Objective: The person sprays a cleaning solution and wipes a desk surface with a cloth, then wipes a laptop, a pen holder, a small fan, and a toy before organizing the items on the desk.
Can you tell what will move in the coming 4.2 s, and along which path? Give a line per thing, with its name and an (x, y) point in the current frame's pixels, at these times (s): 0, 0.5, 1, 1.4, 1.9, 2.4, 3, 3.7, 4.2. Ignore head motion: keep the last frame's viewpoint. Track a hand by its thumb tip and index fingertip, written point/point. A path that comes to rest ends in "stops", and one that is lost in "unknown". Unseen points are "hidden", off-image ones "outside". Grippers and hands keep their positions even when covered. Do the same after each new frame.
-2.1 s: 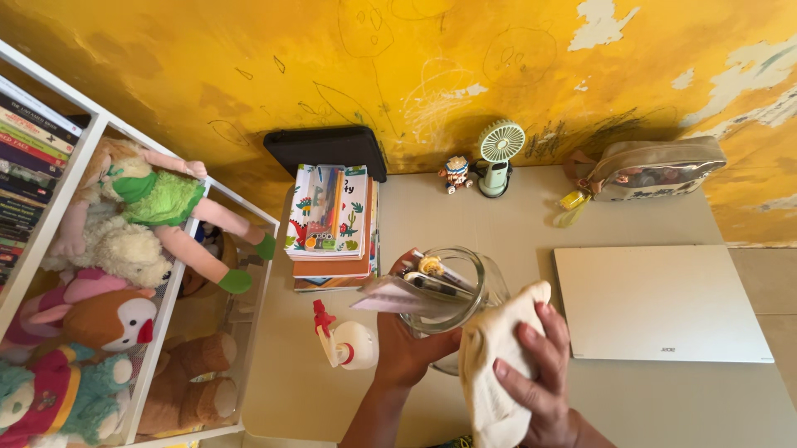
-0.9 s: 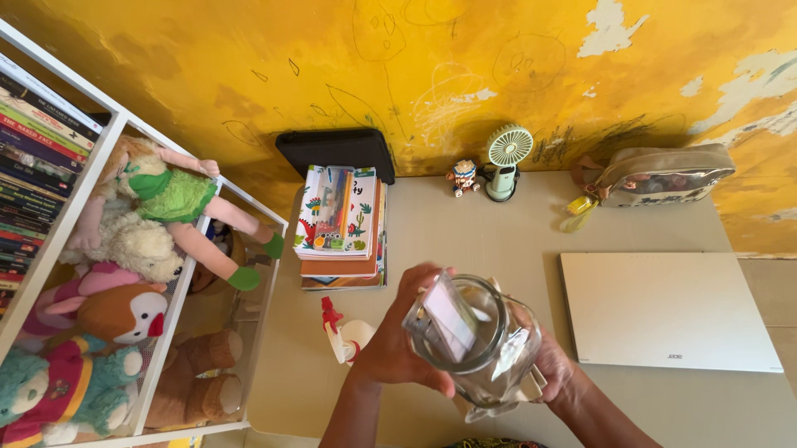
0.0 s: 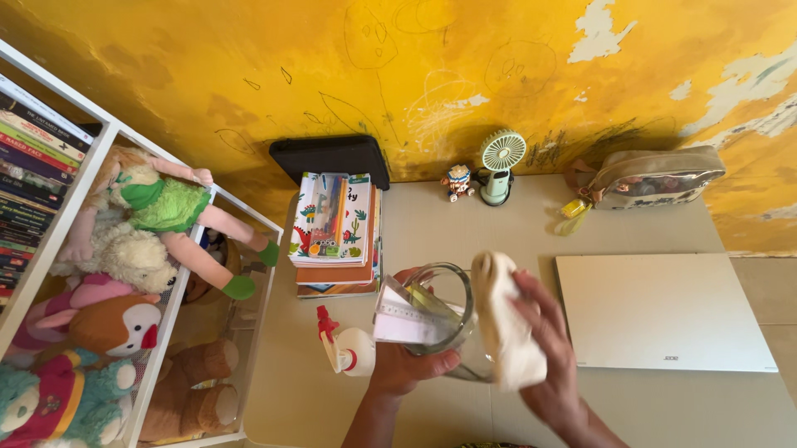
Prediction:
glass jar pen holder with stationery: (448, 319) (438, 318) (433, 317) (445, 329) (458, 331) (462, 332) (437, 315) (458, 340) (446, 321)
cream cleaning cloth: (508, 324) (500, 383) (479, 368) (525, 353) (501, 279) (506, 338) (497, 374) (529, 305) (510, 322)
left hand: (450, 357)/(420, 276) (417, 349)/(402, 270) (409, 354)/(406, 278) (427, 366)/(409, 273) (465, 381)/(415, 283) (477, 376)/(429, 280) (442, 340)/(405, 275) (444, 354)/(421, 280) (449, 329)/(422, 290)
right hand: (520, 335)/(519, 288) (493, 425)/(499, 399) (469, 405)/(470, 380) (542, 338)/(523, 302) (513, 288)/(468, 285) (513, 307)/(482, 312) (486, 392)/(501, 354) (522, 357)/(494, 275) (503, 321)/(498, 285)

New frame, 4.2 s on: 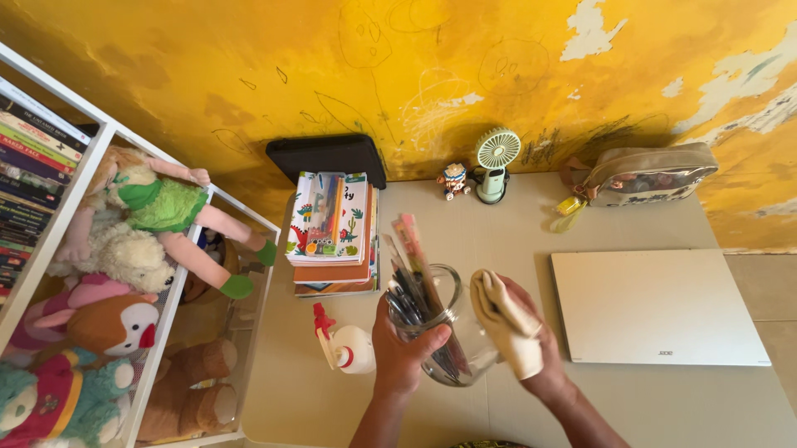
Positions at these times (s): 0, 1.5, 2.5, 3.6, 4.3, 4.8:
glass jar pen holder with stationery: (442, 321) (396, 285) (401, 279) stops
cream cleaning cloth: (506, 321) (517, 215) (531, 184) (499, 199) (492, 194) (481, 264)
small mint green fan: (494, 163) (494, 163) (494, 163) (449, 239) (442, 244) (435, 240)
left hand: (445, 328)/(418, 290) (421, 310)/(371, 294) (488, 221)/(461, 207) (461, 249)/(457, 246) (454, 260)/(439, 253) (449, 255)/(429, 249)
right hand: (499, 320)/(494, 284) (508, 229)/(524, 217) (517, 203)/(530, 185) (507, 216)/(493, 199) (489, 204)/(479, 199) (502, 257)/(486, 248)

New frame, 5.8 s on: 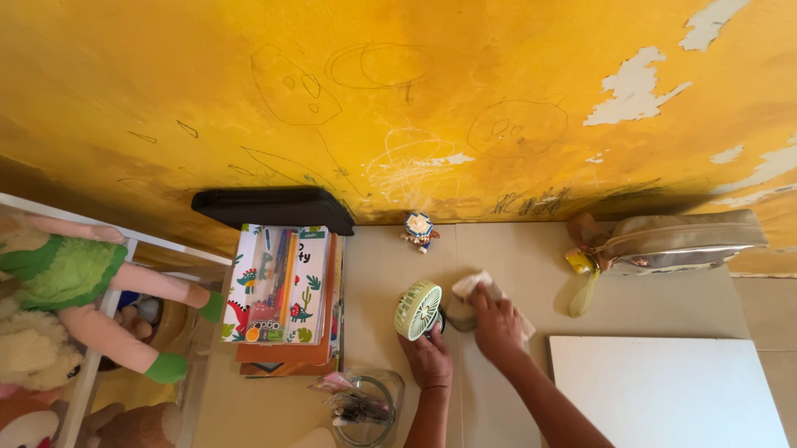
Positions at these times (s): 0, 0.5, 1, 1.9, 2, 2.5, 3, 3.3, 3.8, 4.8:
glass jar pen holder with stationery: (367, 404) (367, 404) (367, 404) (367, 404) (367, 404) (367, 404) (367, 404) (367, 404) (367, 404) (514, 315)
cream cleaning cloth: (486, 301) (532, 239) (475, 279) (488, 386) (490, 387) (493, 386) (502, 395) (475, 372) (472, 332) (506, 413)
small mint green fan: (420, 316) (419, 315) (420, 313) (474, 248) (481, 236) (492, 220) stops
left hand: (437, 324)/(414, 315) (436, 322)/(416, 315) (437, 321)/(417, 315) (471, 270)/(458, 251) (476, 261)/(466, 242) (483, 256)/(459, 235) (523, 293)/(505, 265) (512, 392)/(507, 381) (401, 442)/(359, 423) (532, 343)/(518, 334)
right hand: (485, 318)/(473, 298) (532, 256)/(542, 239) (481, 297)/(466, 272) (469, 406)/(466, 393) (466, 402)/(466, 395) (468, 405)/(467, 394) (470, 413)/(469, 390) (475, 401)/(465, 379) (476, 352)/(458, 331) (473, 423)/(472, 400)

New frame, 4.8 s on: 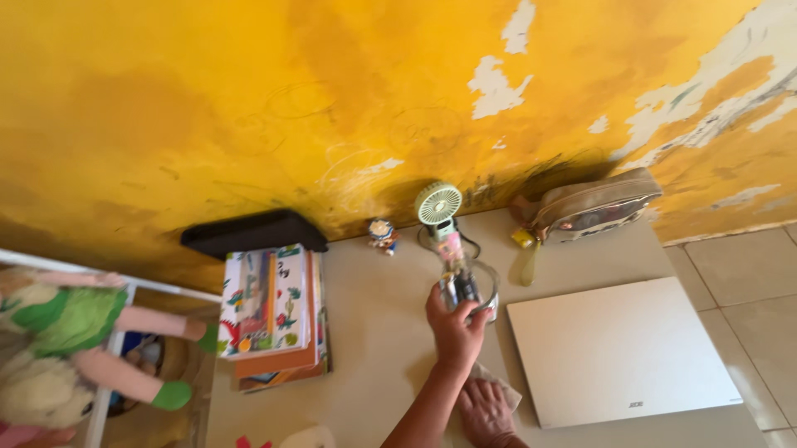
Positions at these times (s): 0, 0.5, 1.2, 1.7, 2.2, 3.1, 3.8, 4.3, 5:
glass jar pen holder with stationery: (468, 289) (489, 247) (480, 219) (489, 220) stops
cream cleaning cloth: (492, 388) (478, 392) (500, 402) (475, 384) (473, 388) (382, 248) (383, 340) (380, 331) outside
small building-block toy figure: (381, 235) (381, 235) (381, 235) (381, 235) (382, 243) (398, 405) (390, 413) (366, 425) outside
left hand: (490, 311)/(478, 306) (517, 268)/(503, 268) (506, 231)/(493, 233) (432, 264)/(408, 257) (404, 246)/(373, 238) (410, 391)/(384, 388) (406, 393)/(388, 384) (395, 402)/(381, 385) outside/(406, 440)
right hand: (465, 405)/(460, 384) (460, 400)/(463, 380) (463, 401)/(464, 382) (466, 404)/(462, 390) (463, 395)/(462, 392) (385, 255)/(372, 249) (406, 333)/(381, 330) (395, 336)/(371, 329) outside/(465, 429)

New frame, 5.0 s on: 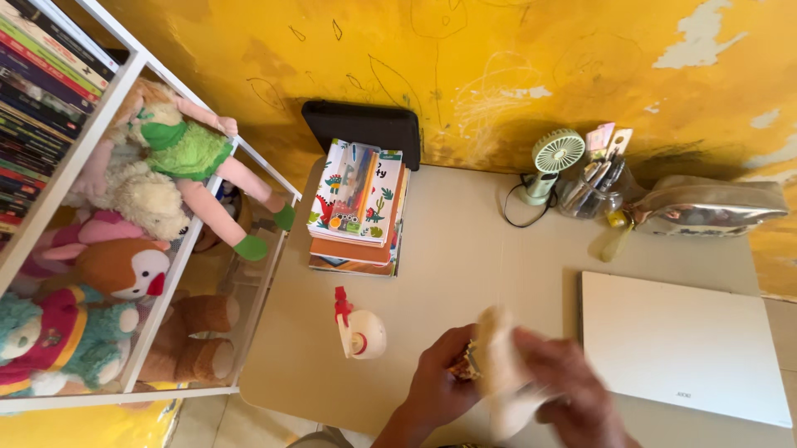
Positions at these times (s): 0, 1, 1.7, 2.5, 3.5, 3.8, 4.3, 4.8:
cream cleaning cloth: (506, 371) (500, 391) (527, 398) (493, 418) (518, 397) (525, 410) (503, 409) (516, 447)
small building-block toy figure: (467, 361) hidden (468, 400) (476, 386) (470, 378) (475, 386) (480, 386) (479, 402)
left hand: (494, 379)/(483, 334) (450, 338)/(487, 333) (431, 342)/(465, 330) (433, 341)/(472, 331) (454, 331)/(495, 347) (462, 341)/(492, 332) (452, 354)/(470, 326) (454, 369)/(464, 324)
right hand: (545, 387)/(530, 351) (525, 415)/(503, 400) (561, 424)/(541, 398) (511, 441)/(494, 424) (533, 419)/(514, 413) (544, 429)/(547, 414) (526, 436)/(525, 426) outside

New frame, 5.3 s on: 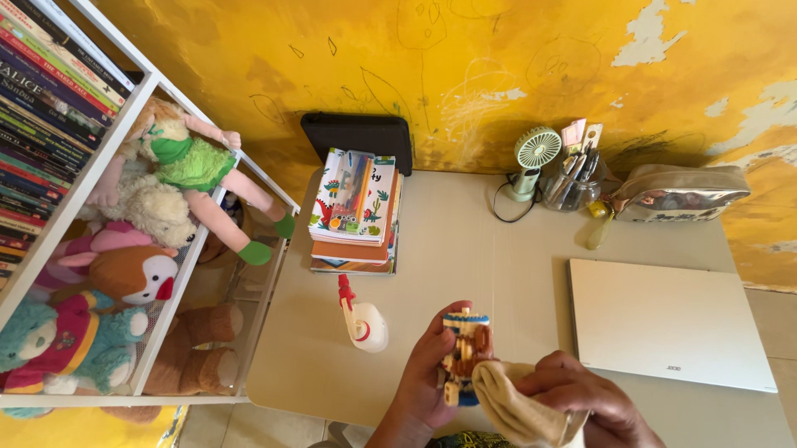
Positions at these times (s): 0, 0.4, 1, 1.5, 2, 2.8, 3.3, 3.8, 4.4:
cream cleaning cloth: (526, 404) (513, 383) (518, 382) (504, 368) (500, 364) (477, 366) (499, 351) (480, 355) (502, 380)
small building-block toy figure: (466, 356) (463, 363) (451, 364) (447, 358) (441, 340) (452, 313) (450, 323) (457, 319) (460, 343)
left hand: (446, 333)/(468, 305) (448, 330)/(480, 311) (435, 331)/(473, 307) (430, 337)/(465, 307) (420, 314)/(454, 313) (431, 306)/(470, 318) (443, 308)/(443, 298) (445, 309)/(454, 289) (437, 307)/(457, 306)
right hand: (560, 433)/(548, 408) (559, 420)/(542, 390) (552, 400)/(537, 379) (534, 386)/(523, 368) (526, 390)/(515, 371) (498, 389)/(486, 379) (522, 377)/(517, 351) (525, 387)/(504, 359) (533, 406)/(509, 380)

